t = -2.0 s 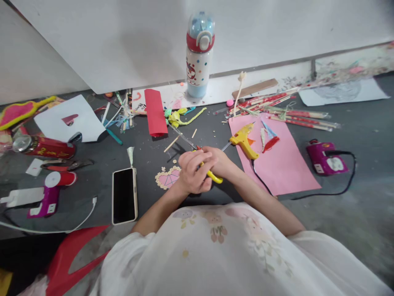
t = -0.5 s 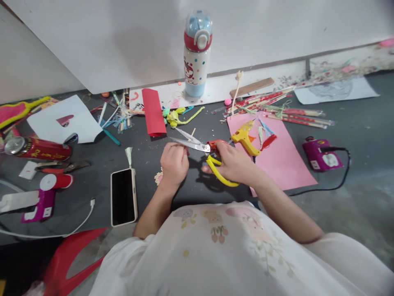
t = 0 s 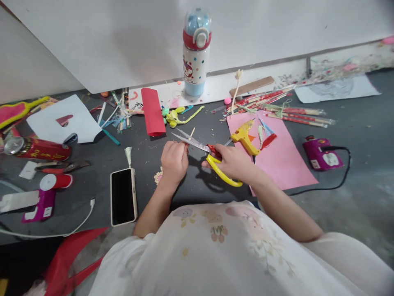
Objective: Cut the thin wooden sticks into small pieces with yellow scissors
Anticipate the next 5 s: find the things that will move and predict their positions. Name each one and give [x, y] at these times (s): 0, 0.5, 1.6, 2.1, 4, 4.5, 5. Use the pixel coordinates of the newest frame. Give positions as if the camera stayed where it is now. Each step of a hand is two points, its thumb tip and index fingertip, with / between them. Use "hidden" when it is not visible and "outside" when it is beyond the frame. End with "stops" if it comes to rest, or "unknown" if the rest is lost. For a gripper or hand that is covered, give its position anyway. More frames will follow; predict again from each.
yellow and red handled scissors: [208, 151] [199, 144] hidden [203, 150] [194, 149] [194, 149] [202, 153]
left hand: [186, 148]/[189, 150] [227, 183]/[226, 158] [194, 158]/[193, 144] [180, 147]/[182, 146] [222, 172]/[226, 166] [221, 173]/[227, 167] [204, 166]/[207, 155]
right hand: [204, 163]/[215, 159] [197, 155]/[195, 154] unknown

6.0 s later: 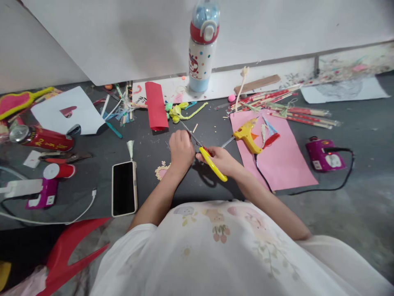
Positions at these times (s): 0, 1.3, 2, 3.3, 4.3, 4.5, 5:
yellow and red handled scissors: [202, 150] [204, 147] [204, 147] [210, 140] stops
right hand: [197, 157]/[208, 161] [199, 156]/[213, 159] [200, 156]/[211, 159] [206, 147]/[215, 153] [203, 143]/[214, 152] [203, 145]/[214, 152] [206, 141]/[210, 153]

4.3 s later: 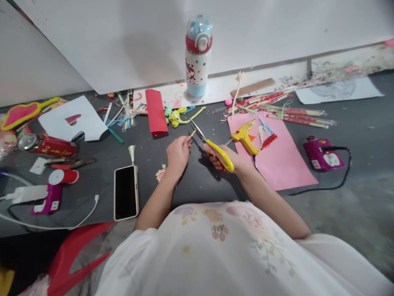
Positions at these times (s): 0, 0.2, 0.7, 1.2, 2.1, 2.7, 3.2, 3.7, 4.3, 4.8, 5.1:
yellow and red handled scissors: [209, 143] [208, 143] [209, 143] [211, 141] [227, 144] [234, 134] [227, 129] [220, 124] [227, 134] [224, 146] [224, 147]
thin wooden stick: [191, 136] [190, 136] [190, 136] [186, 132] [188, 141] [190, 141] [190, 141] [189, 141] [191, 142] stops
right hand: [201, 146]/[212, 154] [201, 148]/[212, 154] [204, 143]/[209, 155] [206, 140]/[209, 153] [219, 149]/[232, 155] [233, 140]/[244, 139] unknown

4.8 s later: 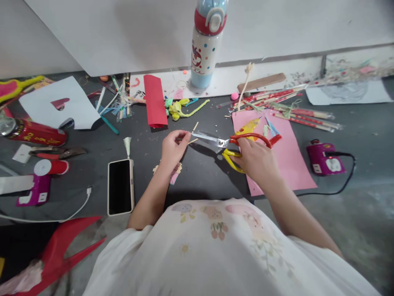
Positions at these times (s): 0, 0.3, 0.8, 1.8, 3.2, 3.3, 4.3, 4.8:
yellow and red handled scissors: [227, 144] [227, 146] [225, 148] [229, 148] [211, 136] [211, 136] [218, 148] [218, 148]
thin wooden stick: [191, 141] [191, 141] [190, 142] [194, 141] [200, 144] [201, 143] [190, 143] [191, 144]
left hand: [190, 133]/[189, 134] [193, 136]/[192, 137] [191, 136]/[191, 139] [193, 137]/[190, 136] [203, 146]/[203, 144] [201, 143]/[202, 143] [192, 138]/[194, 138] [195, 137]/[194, 139]
right hand: [232, 153]/[238, 147] [232, 155]/[239, 148] [232, 158]/[237, 149] [224, 159]/[231, 156] [202, 147]/[209, 149] [202, 147]/[209, 149] [213, 163]/[224, 149] [213, 163]/[223, 151]

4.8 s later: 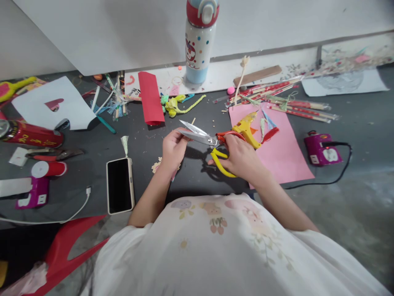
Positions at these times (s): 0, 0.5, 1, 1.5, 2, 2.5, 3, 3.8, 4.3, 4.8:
yellow and red handled scissors: [215, 142] [217, 143] [223, 140] [237, 133] [243, 134] [248, 134] [238, 140] [236, 144] [244, 143] [251, 143]
thin wooden stick: [188, 139] [188, 139] [192, 136] [196, 135] [192, 137] [192, 136] [191, 137] [199, 147] [199, 147] [203, 145]
left hand: [192, 132]/[191, 135] [192, 133]/[192, 136] [194, 137]/[194, 139] [201, 145]/[202, 145] [192, 138]/[194, 131] [188, 139]/[187, 140] [188, 139]/[186, 141] [191, 139]/[189, 141] [195, 141]/[195, 143] [203, 149]/[198, 151]
right hand: [211, 157]/[221, 146] [213, 156]/[221, 148] [216, 150]/[227, 150] [237, 134]/[230, 145] [241, 136]/[234, 146] [247, 139]/[241, 149] [235, 145]/[233, 155] [234, 147]/[233, 158] [245, 146]/[237, 155] [252, 146]/[242, 154]

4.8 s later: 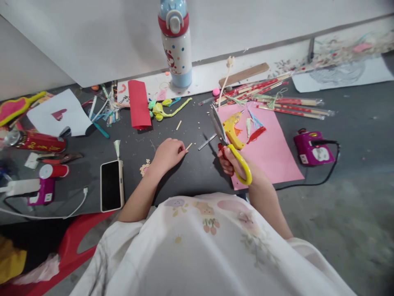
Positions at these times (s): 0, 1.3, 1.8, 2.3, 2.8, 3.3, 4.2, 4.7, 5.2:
yellow and red handled scissors: [227, 145] [251, 151] [297, 163] [301, 159] [271, 148] [263, 141] [275, 147] stops
thin wooden stick: [188, 147] hidden [170, 139] stops
chopsticks in red printed wrapper: hidden hidden hidden [278, 104] [239, 106] [224, 127] [220, 150] [213, 149] [212, 143]
left hand: [187, 151]/[183, 153] [203, 131]/[199, 132] [263, 109]/[264, 108] [266, 109]/[266, 110] [230, 109]/[225, 112] [207, 142]/[203, 144] [205, 168]/[202, 170] [196, 168]/[196, 170] [198, 163]/[196, 164]
right hand: [225, 148]/[220, 156] [246, 155]/[235, 162] [290, 164]/[271, 169] [289, 163]/[281, 168] [264, 156]/[270, 158] [258, 150]/[270, 151] [240, 127]/[241, 140] [243, 112]/[241, 129] [223, 119]/[222, 125]

